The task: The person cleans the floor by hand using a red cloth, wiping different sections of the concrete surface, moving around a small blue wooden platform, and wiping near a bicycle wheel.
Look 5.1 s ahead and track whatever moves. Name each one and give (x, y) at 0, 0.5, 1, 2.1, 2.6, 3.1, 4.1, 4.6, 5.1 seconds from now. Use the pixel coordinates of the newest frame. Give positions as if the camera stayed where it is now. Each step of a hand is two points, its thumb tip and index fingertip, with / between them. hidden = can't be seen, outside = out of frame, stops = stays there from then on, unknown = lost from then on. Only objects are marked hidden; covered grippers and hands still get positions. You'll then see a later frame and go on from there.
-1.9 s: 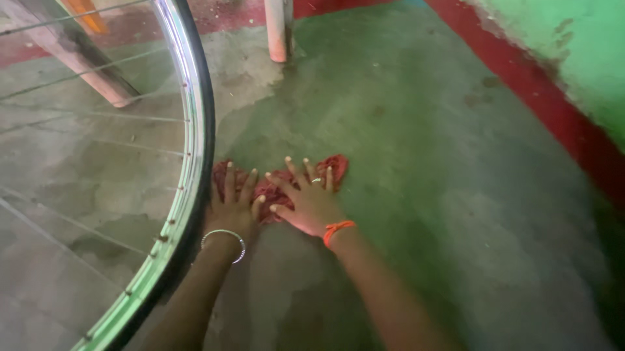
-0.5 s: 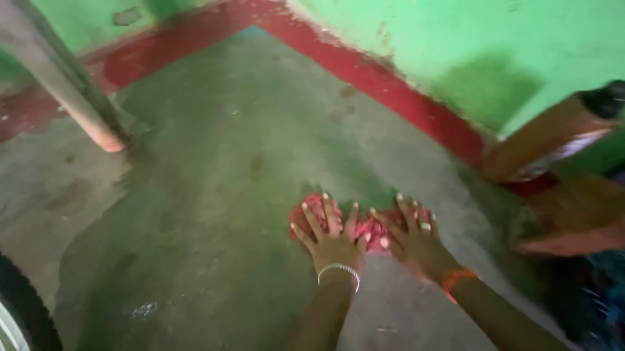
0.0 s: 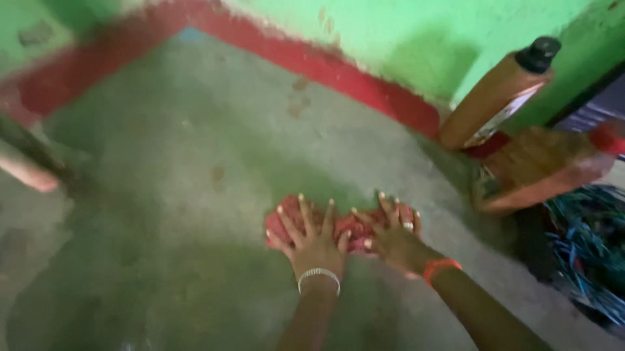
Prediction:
red cloth: (344, 227) (347, 226) outside (441, 262) outside (436, 269) outside outside outside
left hand: (351, 238)/(332, 207) (354, 240)/(338, 209) outside/(441, 350) (436, 284)/(430, 252) outside (413, 264)/(413, 247) outside outside outside
right hand: (365, 255)/(353, 223) (367, 238)/(355, 206) outside/(465, 350) (465, 265)/(450, 248) outside (457, 280)/(460, 256) outside/(154, 345) outside outside

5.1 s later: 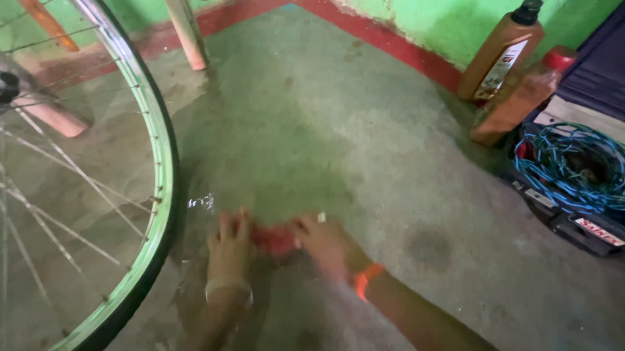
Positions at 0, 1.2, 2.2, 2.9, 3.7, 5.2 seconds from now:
red cloth: (271, 239) (397, 205) (411, 226) (487, 305) (274, 246) outside
left hand: (253, 242)/(244, 213) (395, 225)/(387, 195) (404, 244)/(398, 207) (462, 302)/(465, 271) (262, 248)/(249, 218) outside
right hand: (302, 242)/(288, 228) (412, 221)/(416, 192) (435, 259)/(440, 225) (493, 335)/(515, 309) (305, 283)/(304, 255) outside

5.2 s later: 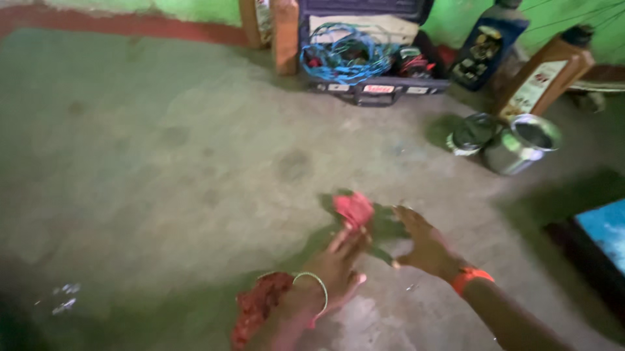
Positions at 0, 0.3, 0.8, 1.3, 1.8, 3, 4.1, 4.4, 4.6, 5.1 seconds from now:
red cloth: (298, 273) (275, 225) (365, 183) (370, 229) outside (137, 273) outside outside (319, 330) (249, 270)
left hand: (337, 260)/(347, 222) (285, 185)/(289, 169) (420, 172)/(420, 145) (443, 246)/(446, 218) outside/(559, 346) (134, 251)/(117, 226) outside (387, 335)/(378, 328) (304, 298)/(306, 285) (254, 300)/(246, 257)
right hand: (395, 263)/(395, 204) (470, 277)/(466, 214) (473, 275)/(471, 215) (469, 269)/(472, 205) (559, 347)/(534, 310) (134, 303)/(126, 252) outside outside (341, 335)/(316, 322) (282, 282)/(253, 263)

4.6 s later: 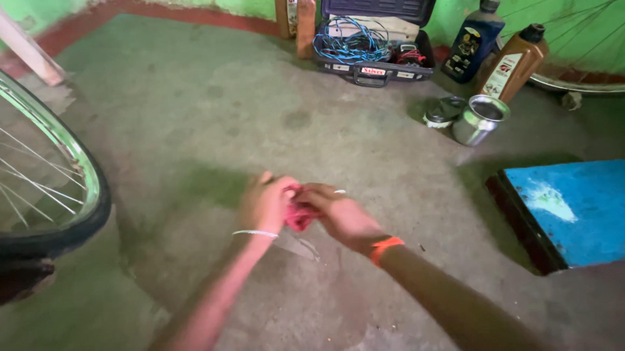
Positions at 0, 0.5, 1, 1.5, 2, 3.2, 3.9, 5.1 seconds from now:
red cloth: (297, 211) (260, 189) (257, 204) (377, 264) (200, 194) (402, 235) (205, 202) (186, 202)
left hand: (292, 191)/(295, 184) (260, 211)/(260, 177) (264, 229)/(251, 202) (369, 291)/(371, 261) (191, 217)/(196, 190) (380, 245)/(391, 237) (168, 217)/(186, 199) (152, 217)/(161, 194)
right hand: (311, 213)/(294, 198) (283, 204)/(264, 186) (274, 208)/(258, 201) (402, 271)/(377, 260) (218, 209)/(203, 190) (423, 252)/(409, 231) (219, 220)/(220, 192) (217, 218)/(206, 205)

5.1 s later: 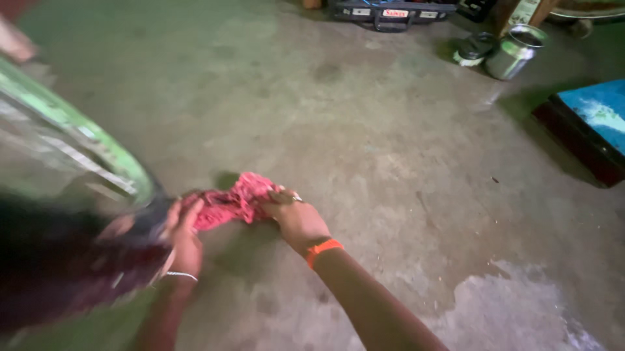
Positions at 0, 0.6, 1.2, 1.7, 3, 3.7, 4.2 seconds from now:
red cloth: (232, 203) outside (135, 297) hidden (15, 262) (37, 313) (186, 311)
left hand: (191, 229)/(199, 200) outside (155, 282)/(125, 258) (113, 256)/(91, 241) (58, 268)/(40, 238) (23, 330)/(50, 324) (220, 342)/(203, 315)
right hand: (277, 215)/(259, 202) outside (262, 347)/(232, 284) (228, 319)/(184, 255) (247, 350)/(184, 293) (271, 349)/(243, 263) (276, 345)/(254, 273)

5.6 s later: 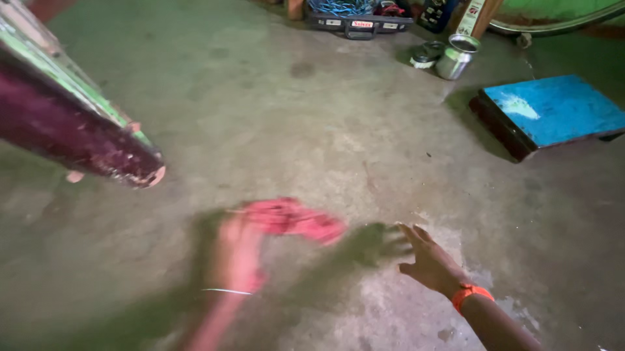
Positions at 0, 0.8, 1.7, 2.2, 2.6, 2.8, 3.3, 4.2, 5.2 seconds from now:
red cloth: (278, 222) (421, 207) (428, 178) (389, 140) (522, 187) (521, 221) (362, 175) (494, 293) (559, 318)
left hand: (255, 257)/(252, 223) (422, 219)/(414, 202) (422, 181)/(423, 176) (390, 143)/(386, 131) (515, 191)/(521, 188) (482, 220)/(495, 210) (344, 187)/(356, 171) (472, 311)/(482, 283) (601, 337)/(574, 297)
right hand: (401, 270)/(403, 223) (424, 301)/(439, 229) (480, 295)/(494, 220) (481, 303)/(495, 229) (475, 290)/(503, 225) (474, 248)/(530, 212) (383, 192)/(384, 172) (517, 311)/(503, 288) (565, 282)/(543, 246)

